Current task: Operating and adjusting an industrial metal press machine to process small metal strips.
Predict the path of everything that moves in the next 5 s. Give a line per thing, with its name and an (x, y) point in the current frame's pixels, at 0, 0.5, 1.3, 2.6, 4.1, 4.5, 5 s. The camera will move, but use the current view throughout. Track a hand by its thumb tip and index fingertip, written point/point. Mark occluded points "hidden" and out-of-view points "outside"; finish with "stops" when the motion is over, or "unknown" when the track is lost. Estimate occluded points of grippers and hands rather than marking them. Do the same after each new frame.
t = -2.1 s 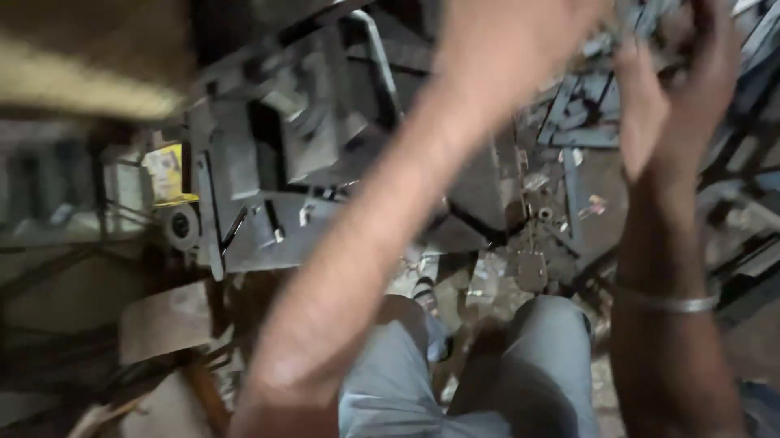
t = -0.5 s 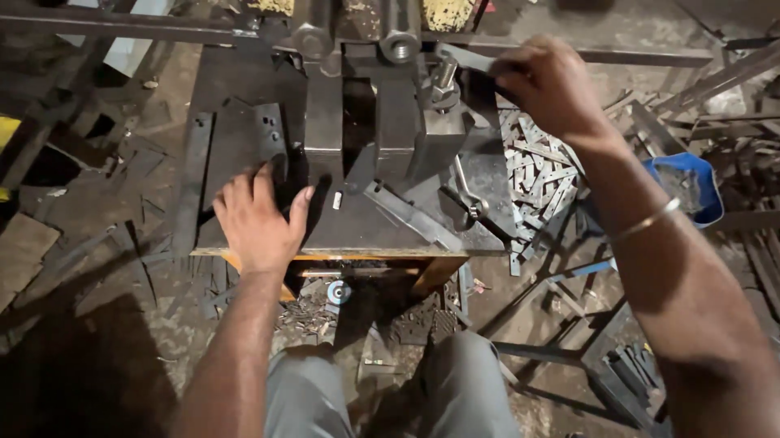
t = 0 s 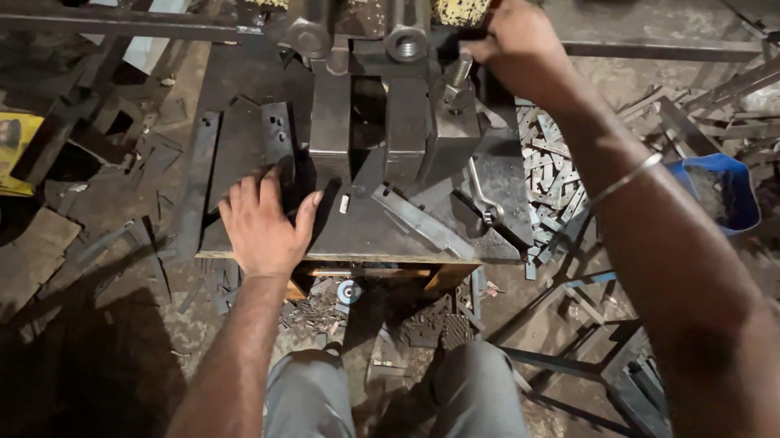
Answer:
right hand: (463, 46)/(467, 43) (439, 45)/(449, 19) (440, 40)/(453, 18) (443, 37)/(458, 13) (439, 44)/(468, 11) (455, 40)/(467, 7) (452, 46)/(459, 3)

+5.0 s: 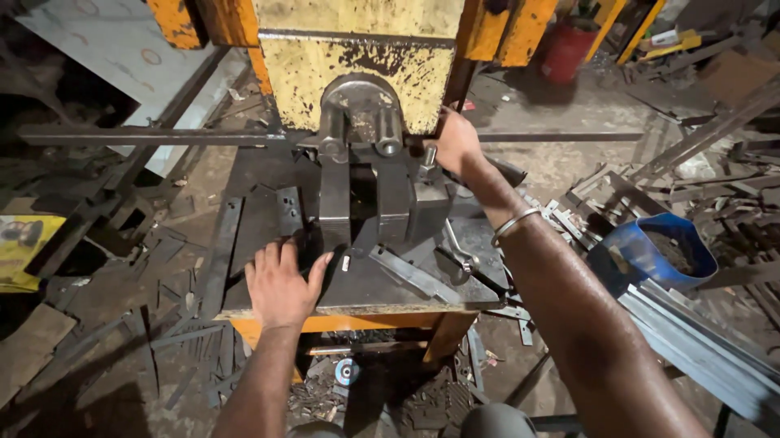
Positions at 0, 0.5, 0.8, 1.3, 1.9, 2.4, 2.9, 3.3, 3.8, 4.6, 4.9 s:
flat metal strip with a wide punched hole: hidden hidden (481, 151) (485, 272) (437, 336) (434, 336) (433, 331) (433, 328) (401, 359) (416, 324) (400, 272)
left hand: (328, 256)/(293, 244) (330, 254)/(294, 241) (329, 254)/(295, 239) (312, 245)/(279, 232) stops
right hand: (422, 140)/(425, 112) (427, 140)/(438, 124) (496, 167)/(504, 146) (524, 296)/(542, 266) (472, 368)/(496, 343) (462, 374)/(488, 342) (464, 370)/(490, 339) (464, 366)/(488, 338) (449, 389)/(432, 386) (461, 353)/(450, 348) (410, 294)/(416, 288)

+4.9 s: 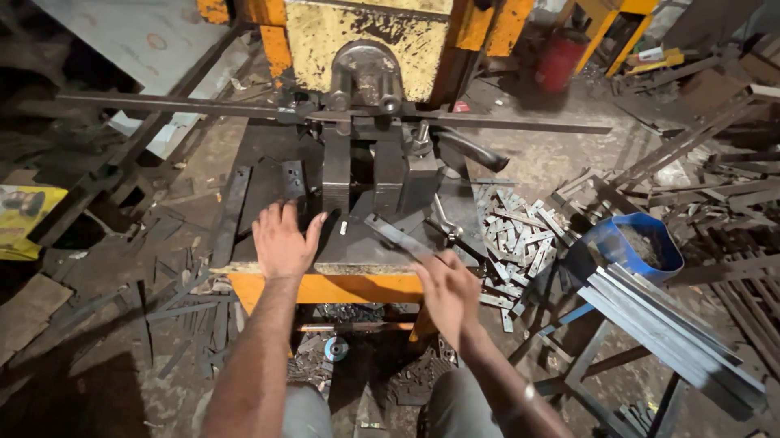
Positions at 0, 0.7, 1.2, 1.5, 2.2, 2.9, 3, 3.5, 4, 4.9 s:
flat metal strip with a wide punched hole: (408, 245) (376, 248) (379, 250) (374, 254) hidden hidden hidden hidden hidden hidden
left hand: (324, 215)/(293, 202) (312, 211)/(295, 201) (316, 211)/(300, 202) (312, 222)/(295, 212) (228, 425)/(241, 424) outside outside outside outside outside
right hand: (417, 265)/(422, 260) (391, 273)/(401, 254) (383, 271)/(396, 251) (392, 274)/(394, 271) (369, 418)/(363, 413) (377, 409)/(371, 406) (375, 408)/(371, 404) (264, 431)/(266, 423) (247, 377)/(249, 374) (248, 405)/(249, 406)

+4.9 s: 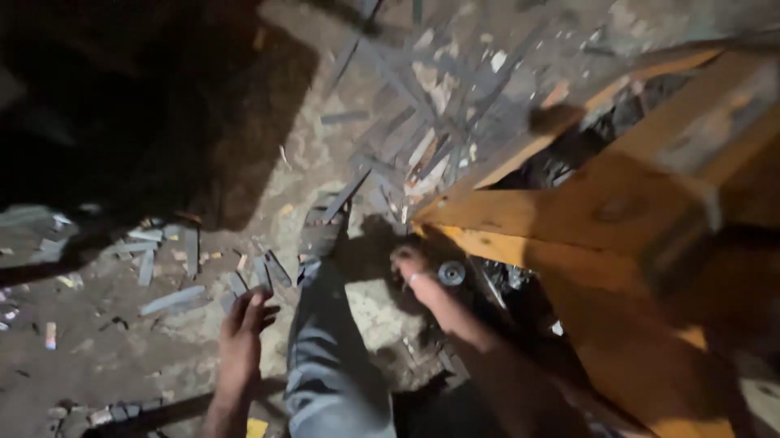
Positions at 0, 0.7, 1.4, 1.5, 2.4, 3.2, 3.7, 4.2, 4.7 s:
flat gray metal strip: (347, 195) (358, 194) outside outside outside outside outside outside outside
left hand: (252, 300)/(260, 292) (262, 355)/(266, 348) outside outside outside outside outside outside outside
right hand: (392, 251)/(392, 253) (377, 206)/(373, 199) outside outside outside outside outside outside outside

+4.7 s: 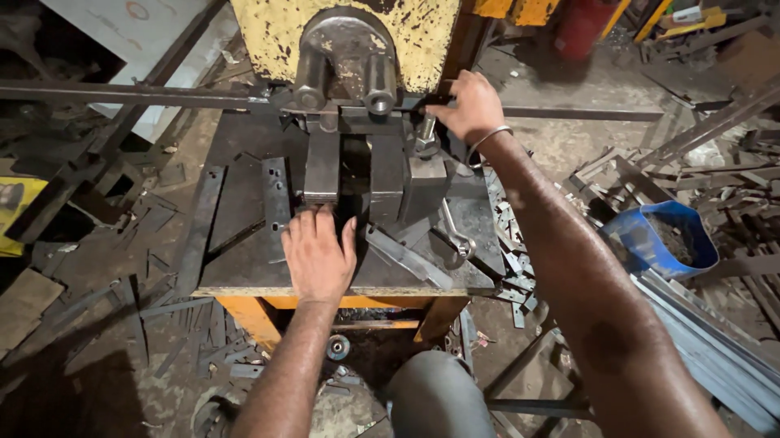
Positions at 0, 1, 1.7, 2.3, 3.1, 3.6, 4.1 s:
flat gray metal strip: (427, 100) hidden (442, 119) (494, 335) (450, 399) (418, 390) (416, 357)
left hand: (351, 221)/(327, 208) (352, 220)/(329, 207) (347, 186)/(338, 177) (400, 316)/(418, 306) (407, 329)/(428, 309) (394, 320)/(416, 335) (364, 311)/(425, 296)
right hand: (425, 111)/(449, 93) (424, 112)/(445, 92) (466, 139)/(470, 122) (545, 370)/(556, 332) outside/(474, 405) outside/(407, 417) (433, 414)/(430, 401)

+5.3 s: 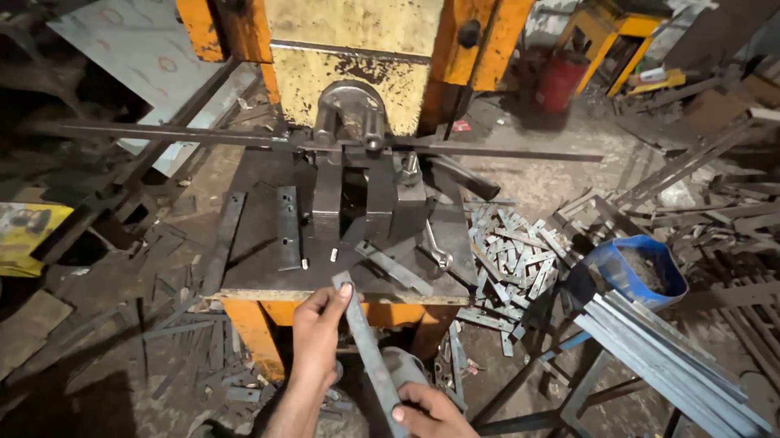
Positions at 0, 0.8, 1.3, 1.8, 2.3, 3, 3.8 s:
flat gray metal strip: (370, 353) (283, 261) (284, 260) (286, 280) (286, 281) (278, 283) (280, 281)
left hand: (346, 288)/(355, 299) (299, 267)/(298, 259) (295, 274)/(288, 261) (292, 243)/(271, 228) (288, 238)/(267, 227) (281, 238)/(260, 228) (272, 236)/(259, 227)
right hand: (400, 416)/(398, 403) (329, 309)/(334, 282) (306, 317)/(308, 284) (319, 335)/(329, 307) (331, 329)/(341, 305) (350, 313)/(357, 291) (410, 296)/(415, 284)

